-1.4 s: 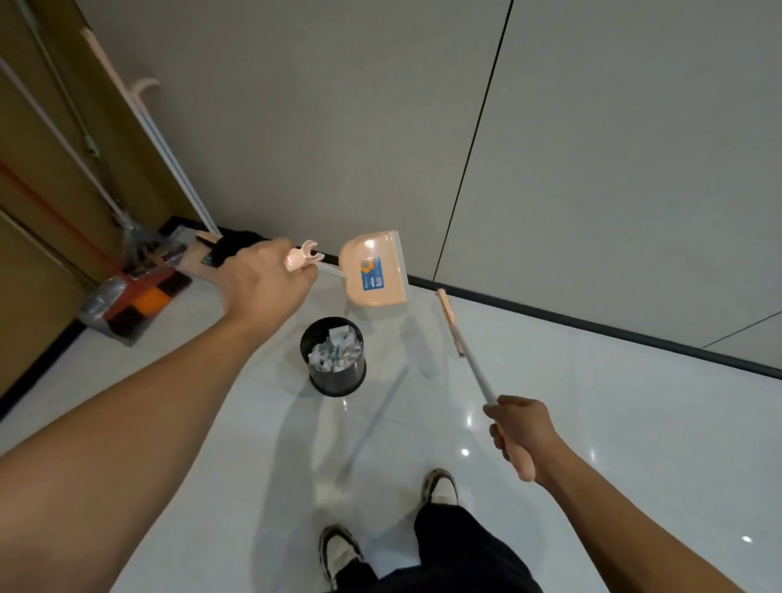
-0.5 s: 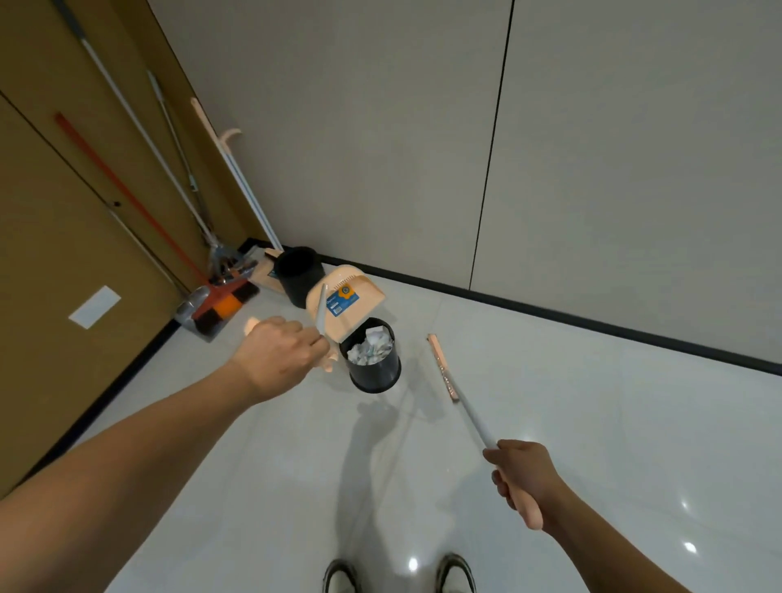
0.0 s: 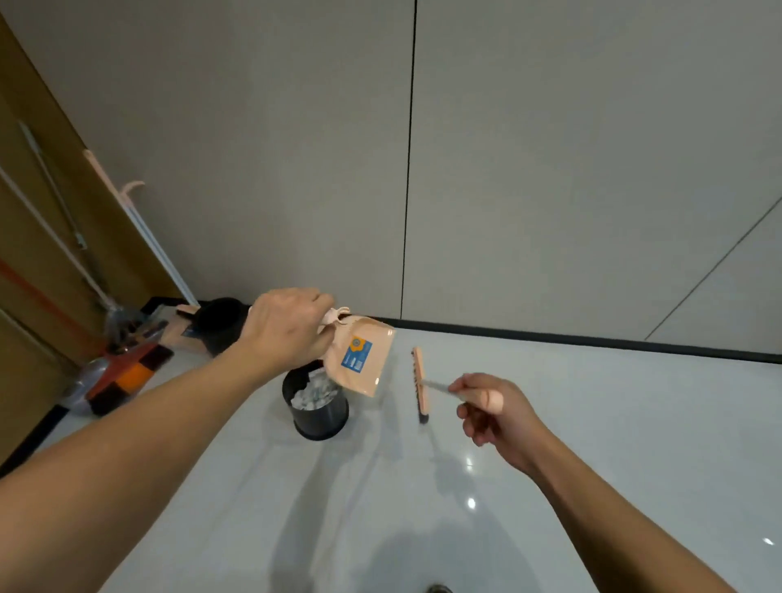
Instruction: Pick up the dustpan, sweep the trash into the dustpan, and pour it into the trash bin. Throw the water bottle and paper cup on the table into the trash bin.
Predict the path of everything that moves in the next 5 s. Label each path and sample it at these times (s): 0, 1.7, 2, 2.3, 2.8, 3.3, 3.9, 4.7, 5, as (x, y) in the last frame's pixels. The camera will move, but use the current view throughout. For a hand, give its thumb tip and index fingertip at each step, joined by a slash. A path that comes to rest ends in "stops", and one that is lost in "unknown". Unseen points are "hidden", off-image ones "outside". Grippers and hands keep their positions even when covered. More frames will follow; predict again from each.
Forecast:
peach long-handled dustpan: (359, 355) (477, 252) (456, 244) (446, 211) (451, 225) (443, 366) stops
peach broom with dark bristles: (423, 385) (461, 294) (451, 288) (446, 285) (456, 296) (472, 312) stops
left hand: (328, 326)/(316, 317) (486, 207)/(491, 208) (471, 212)/(468, 202) (445, 215)/(442, 208) (466, 227)/(465, 226) (584, 249)/(591, 243) outside unknown
right hand: (463, 386)/(452, 395) (483, 156)/(488, 164) (472, 171)/(478, 171) (468, 173)/(471, 176) (474, 176)/(485, 175) (594, 260)/(618, 259) outside unknown

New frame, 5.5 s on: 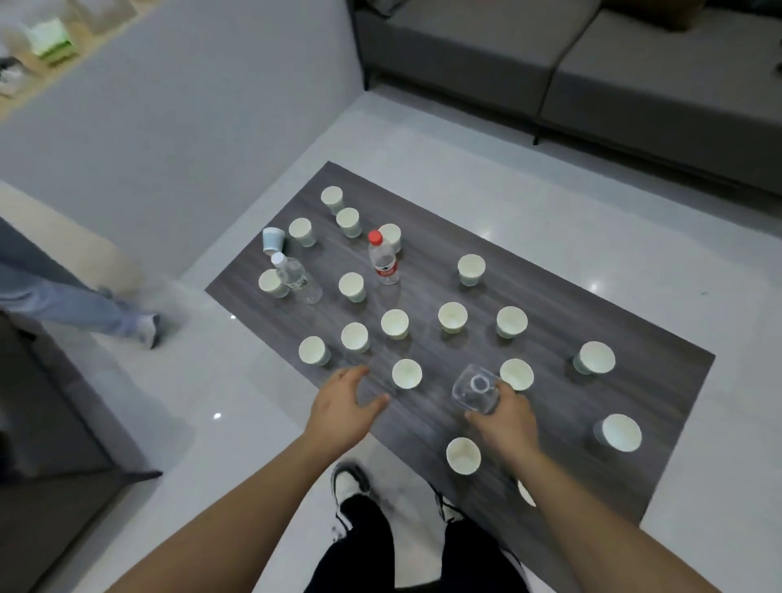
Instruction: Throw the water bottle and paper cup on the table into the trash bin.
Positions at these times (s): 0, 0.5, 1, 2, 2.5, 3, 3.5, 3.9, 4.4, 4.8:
large clear bottle with blue label: (477, 389) (462, 389) (457, 388) hidden hidden hidden hidden hidden outside outside
left hand: (387, 392)/(367, 365) (365, 266)/(358, 250) (376, 241)/(379, 239) unknown
right hand: (465, 415)/(484, 390) (447, 384)/(471, 375) (441, 376)/(461, 375) unknown

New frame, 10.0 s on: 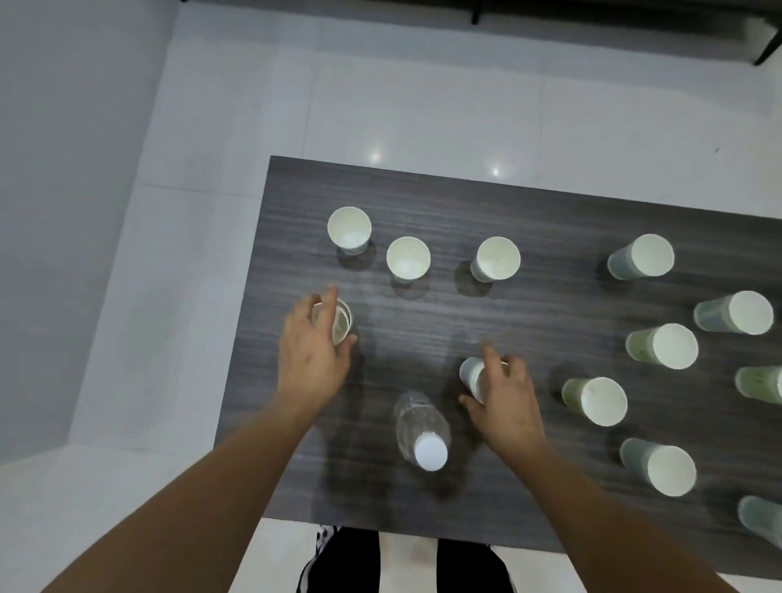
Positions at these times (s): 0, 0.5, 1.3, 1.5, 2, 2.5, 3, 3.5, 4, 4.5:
paper cup: (349, 230) (349, 230) (447, 286) (481, 305) (584, 360) (594, 405) hidden hidden hidden hidden
paper cup: (408, 259) (408, 259) (500, 261) hidden hidden hidden hidden hidden hidden hidden
paper cup: (338, 320) (327, 233) (450, 282) hidden hidden hidden hidden hidden hidden hidden
paper cup: (331, 322) (317, 239) (449, 279) hidden hidden hidden hidden hidden hidden hidden
paper cup: (474, 375) (412, 275) (511, 263) hidden hidden hidden hidden hidden hidden hidden
paper cup: (487, 381) (417, 278) (526, 269) (535, 321) (614, 335) (617, 379) (578, 362) (579, 345) (652, 351) (708, 398)
paper cup: (481, 379) (414, 276) (517, 266) hidden hidden hidden hidden hidden hidden hidden
paper cup: (596, 400) (596, 400) (596, 400) (596, 400) (638, 421) (685, 411) (720, 367) (641, 262) (734, 315) outside
paper cup: (661, 467) (661, 467) (661, 467) (661, 467) (661, 467) (668, 407) (704, 353) hidden hidden hidden
left hand: (351, 335)/(328, 287) (340, 235)/(285, 190) (452, 294)/(452, 259) (519, 350)/(542, 285) (618, 389)/(636, 309) (632, 424)/(634, 360) (607, 389)/(584, 343) (609, 370)/(585, 306) (676, 381)/(670, 314) (704, 433)/(721, 379)
right hand: (462, 393)/(485, 343) (414, 291)/(404, 245) (497, 274)/(549, 211) (519, 334)/(573, 261) (632, 440)/(662, 405) (678, 415)/(713, 388) (710, 356)/(764, 324) (635, 271)/(658, 225) (733, 320)/(767, 280) outside

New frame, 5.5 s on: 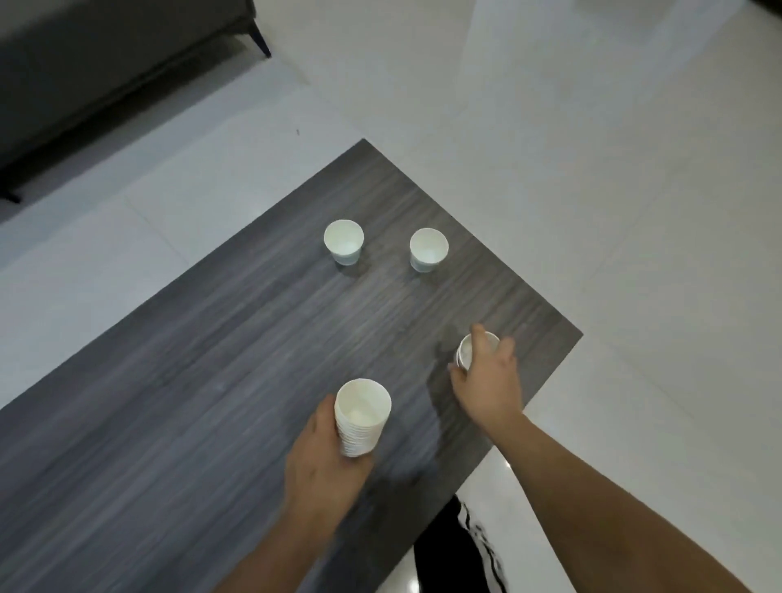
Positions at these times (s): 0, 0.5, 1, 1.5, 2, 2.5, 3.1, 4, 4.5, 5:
paper cup: (363, 403) (342, 330) (290, 344) hidden hidden hidden hidden hidden hidden hidden
paper cup: (479, 351) (423, 246) (324, 248) (211, 555) outside outside outside outside outside outside
left hand: (371, 446)/(347, 402) (363, 361)/(321, 329) (310, 375)/(265, 343) (262, 592)/(201, 583) outside outside outside outside outside outside
right hand: (453, 368)/(471, 331) (406, 254)/(417, 217) (305, 261)/(315, 216) outside/(151, 519) outside outside outside outside outside outside

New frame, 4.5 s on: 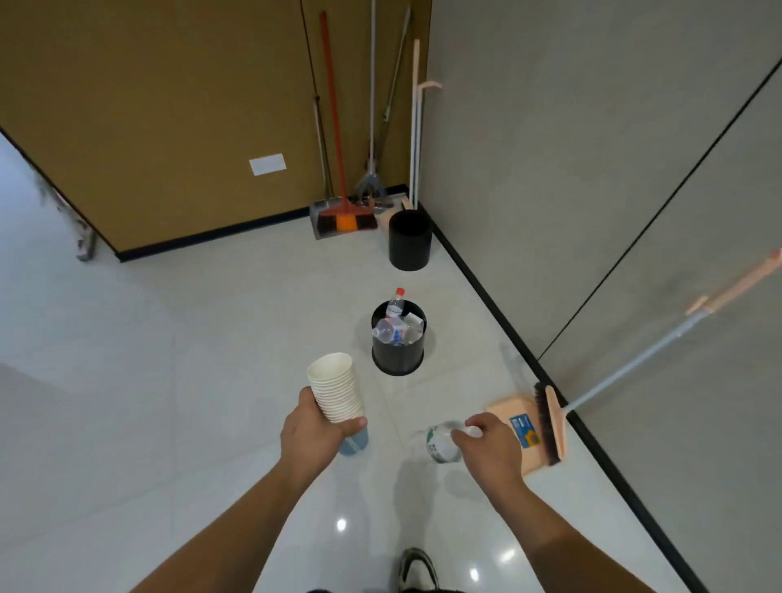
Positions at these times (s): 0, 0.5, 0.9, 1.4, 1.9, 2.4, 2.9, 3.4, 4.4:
large clear bottle with blue label: (391, 330) (391, 330) (391, 330) (391, 330) (391, 330) (393, 325) (391, 323) (390, 314) (387, 310)
water bottle with white cap and green label: (447, 441) (415, 302) (409, 279) (407, 285) (411, 288) (421, 309) (418, 319) (419, 299) (401, 300)
paper cup: (352, 440) (352, 299) hidden hidden hidden hidden hidden hidden hidden
paper cup: (331, 369) (345, 275) (353, 272) (367, 298) (385, 306) stops
left hand: (368, 418)/(327, 388) (360, 287)/(340, 278) (367, 274)/(352, 265) (382, 298)/(367, 291) (388, 311)/(375, 303) (388, 315)/(371, 311) (384, 321)/(377, 318) (382, 311)/(371, 307) (365, 314)/(361, 308)
right hand: (454, 430)/(464, 423) (427, 310)/(433, 311) (418, 289)/(424, 292) (404, 293)/(412, 292) (417, 288)/(421, 292) (446, 302)/(445, 311) (443, 317)/(447, 326) (430, 303)/(438, 308) (392, 329)/(390, 316)

